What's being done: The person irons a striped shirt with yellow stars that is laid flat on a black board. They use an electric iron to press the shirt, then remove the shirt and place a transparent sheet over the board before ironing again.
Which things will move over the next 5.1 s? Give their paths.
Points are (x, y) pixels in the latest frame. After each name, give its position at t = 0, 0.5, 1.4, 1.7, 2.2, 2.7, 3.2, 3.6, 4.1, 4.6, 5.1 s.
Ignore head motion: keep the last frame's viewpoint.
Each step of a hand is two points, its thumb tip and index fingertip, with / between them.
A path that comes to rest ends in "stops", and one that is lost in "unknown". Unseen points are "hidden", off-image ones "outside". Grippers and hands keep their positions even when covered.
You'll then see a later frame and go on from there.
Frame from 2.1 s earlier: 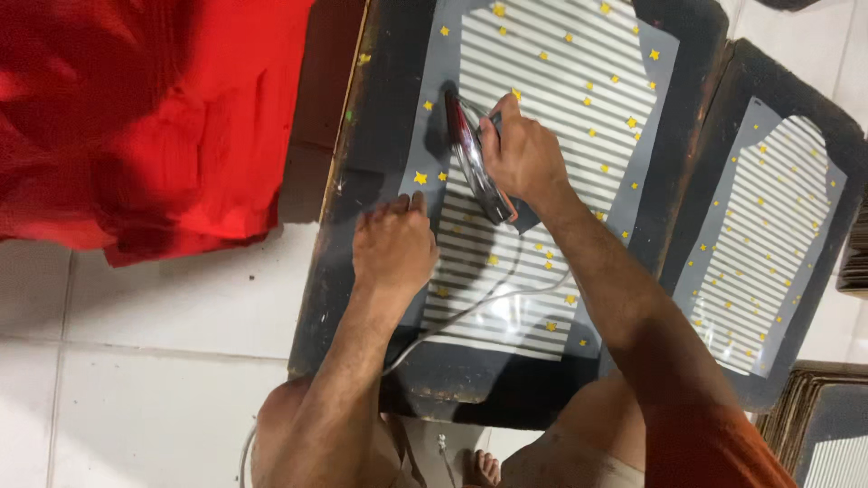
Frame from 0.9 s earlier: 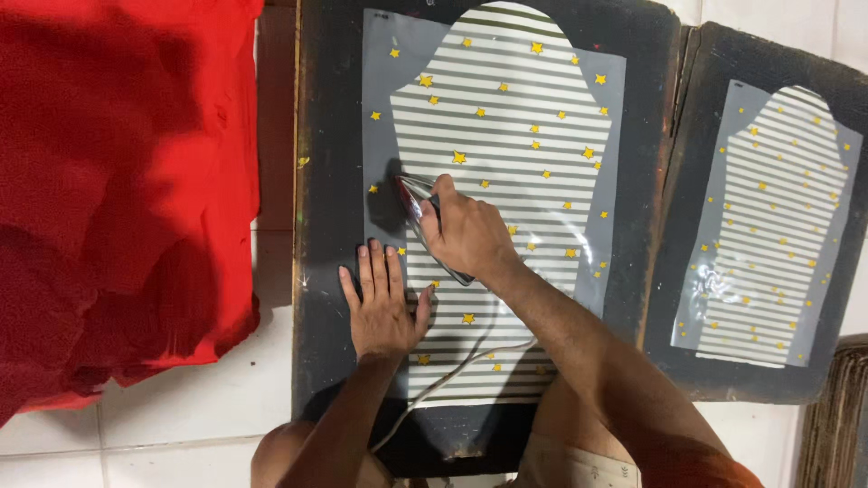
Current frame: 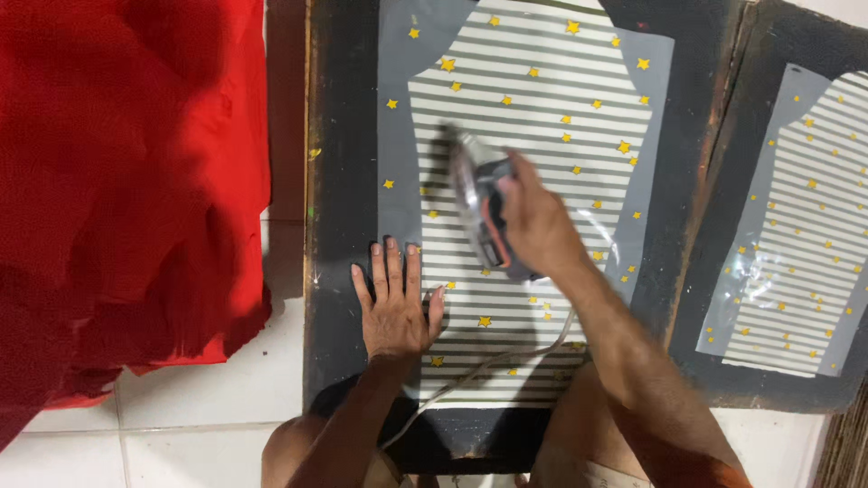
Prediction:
electric iron with cord: (488, 203) (504, 186) (546, 177) (539, 179) (507, 172) (464, 112) (469, 115) (515, 112) (504, 78) (515, 76) (599, 88)
left hand: (440, 290)/(412, 245) (441, 288)/(413, 247) (440, 295)/(418, 249) (431, 274)/(415, 247) (451, 226)/(430, 174) (439, 225)/(417, 175) stops
right hand: (493, 196)/(489, 168) (515, 157)/(520, 147) (516, 151)/(519, 156) (509, 154)/(520, 151) (509, 155)/(515, 133) (460, 67)/(473, 60) (459, 66)/(470, 57) (526, 50)/(528, 55) (509, 10)/(520, 5) (518, 5)/(514, 15) (625, 23)/(618, 25)

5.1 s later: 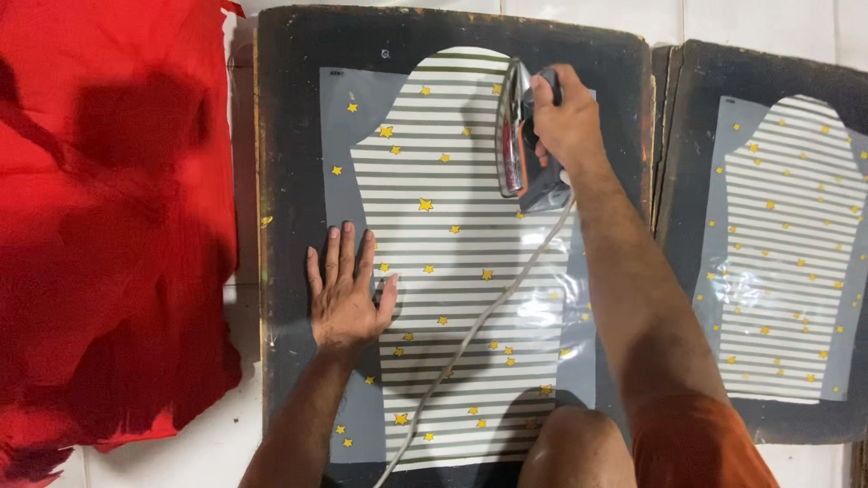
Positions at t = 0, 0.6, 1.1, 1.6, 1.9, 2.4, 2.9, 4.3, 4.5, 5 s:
electric iron with cord: (529, 138) (479, 135) (493, 136) (556, 155) (557, 153) (556, 150) (495, 164) (575, 182) (575, 183) (590, 202)
right hand: (539, 81)/(536, 82) (486, 73)/(489, 81) (497, 75)/(505, 78) (576, 103)/(591, 109) (579, 101)/(590, 104) (570, 96)/(588, 98) (491, 116)/(504, 102) (589, 132)/(600, 131) (586, 133)/(597, 134) (601, 158)/(605, 158)

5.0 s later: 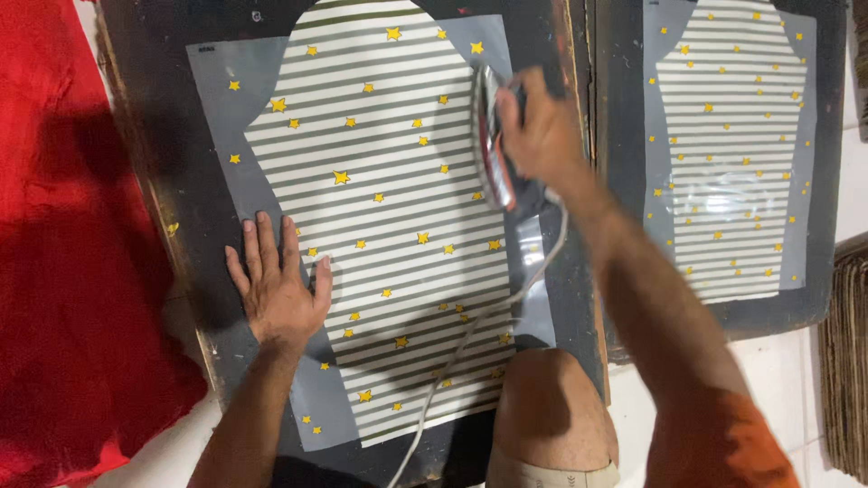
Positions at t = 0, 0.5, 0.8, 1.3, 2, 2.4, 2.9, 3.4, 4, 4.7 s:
electric iron with cord: (505, 141) (440, 150) (482, 150) (474, 174) (487, 181) (488, 181) (500, 185) (497, 185) (489, 185) (488, 148)
right hand: (504, 91)/(511, 90) (419, 110)/(433, 107) (479, 105)/(497, 95) (444, 134)/(463, 134) (480, 134)/(489, 143) (477, 134)/(488, 142) (489, 133)/(491, 143) (486, 134)/(492, 142) (471, 140)/(481, 146) (490, 93)/(494, 109)

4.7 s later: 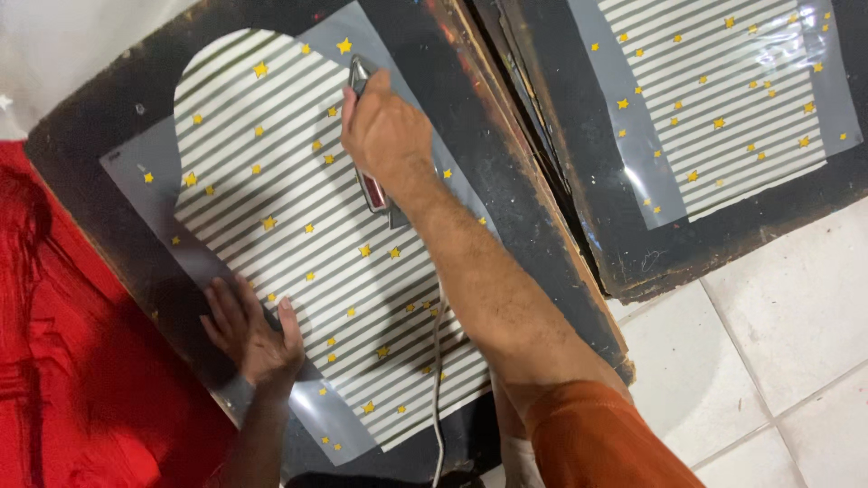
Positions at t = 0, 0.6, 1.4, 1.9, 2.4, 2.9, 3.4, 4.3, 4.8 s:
electric iron with cord: (378, 144) (376, 152) (347, 104) (332, 117) (312, 104) (259, 145) (242, 145) (191, 217) (262, 232)
left hand: (289, 302)/(240, 277) (281, 305)/(236, 282) (278, 311)/(230, 285) (274, 312)/(224, 285) (273, 314)/(224, 286) (270, 313)/(221, 287) (271, 313)/(219, 290) (265, 313)/(215, 291) (275, 314)/(227, 289)
right hand: (348, 91)/(370, 101) (354, 96)/(379, 94) (308, 36)/(338, 29) (286, 62)/(309, 29) (258, 53)/(284, 3) (193, 102)/(228, 93) (176, 103)/(201, 84) (124, 196)/(150, 174) (224, 219)/(237, 194)

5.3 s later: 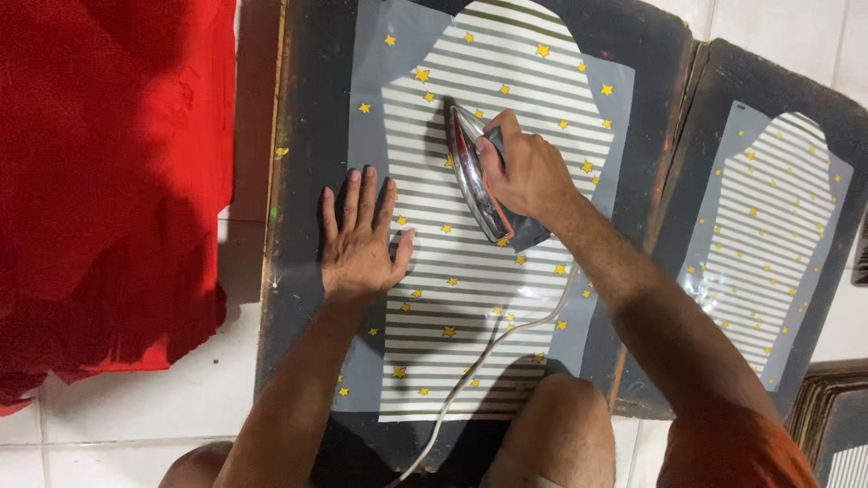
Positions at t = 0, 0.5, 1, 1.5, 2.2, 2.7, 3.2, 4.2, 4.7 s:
electric iron with cord: (488, 176) (451, 134) (411, 231) (418, 238) (561, 260) (557, 264) (516, 234) (437, 341) (420, 359)
left hand: (411, 235)/(392, 184) (415, 243)/(383, 182) (361, 220)/(335, 180) (383, 272)/(368, 227) (397, 270)/(364, 218) (444, 346)/(417, 303) (445, 346)/(416, 303) (356, 356)/(352, 311) (328, 358)/(308, 334)
right hand: (485, 146)/(491, 135) (441, 82)/(460, 88) (400, 205)/(418, 193) (404, 198)/(427, 186) (567, 229)/(583, 220) (562, 234)/(567, 219) (506, 205)/(525, 174) (422, 324)/(438, 305) (403, 356)/(418, 326)

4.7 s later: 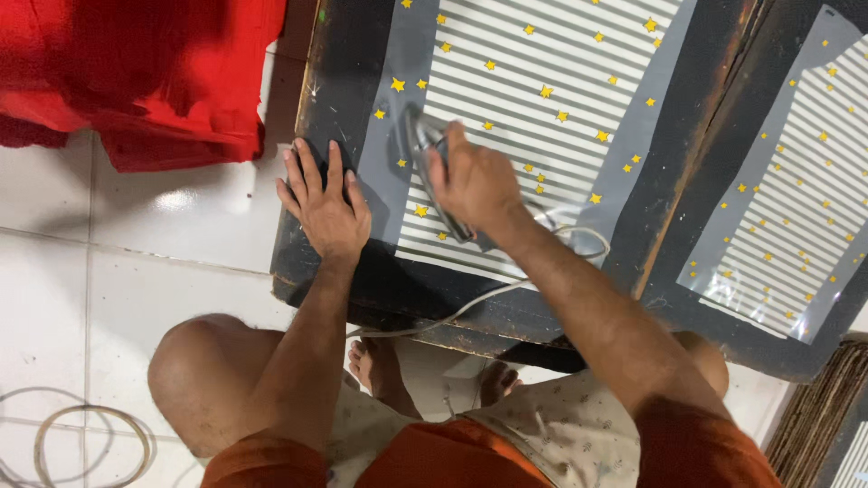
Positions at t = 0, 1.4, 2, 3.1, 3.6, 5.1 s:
electric iron with cord: (441, 174) (521, 250) (528, 241) (545, 218) (508, 213) (223, 309)
left hand: (350, 173)/(335, 142) (477, 356)/(463, 367) (411, 266)/(340, 223) (417, 255)/(355, 214) (430, 247)/(413, 214) (157, 361)/(187, 371)
right hand: (425, 160)/(443, 143) (512, 245)/(521, 228) (514, 247)/(526, 230) (537, 208)/(557, 187) (486, 203)/(503, 187) (275, 386)/(233, 356)

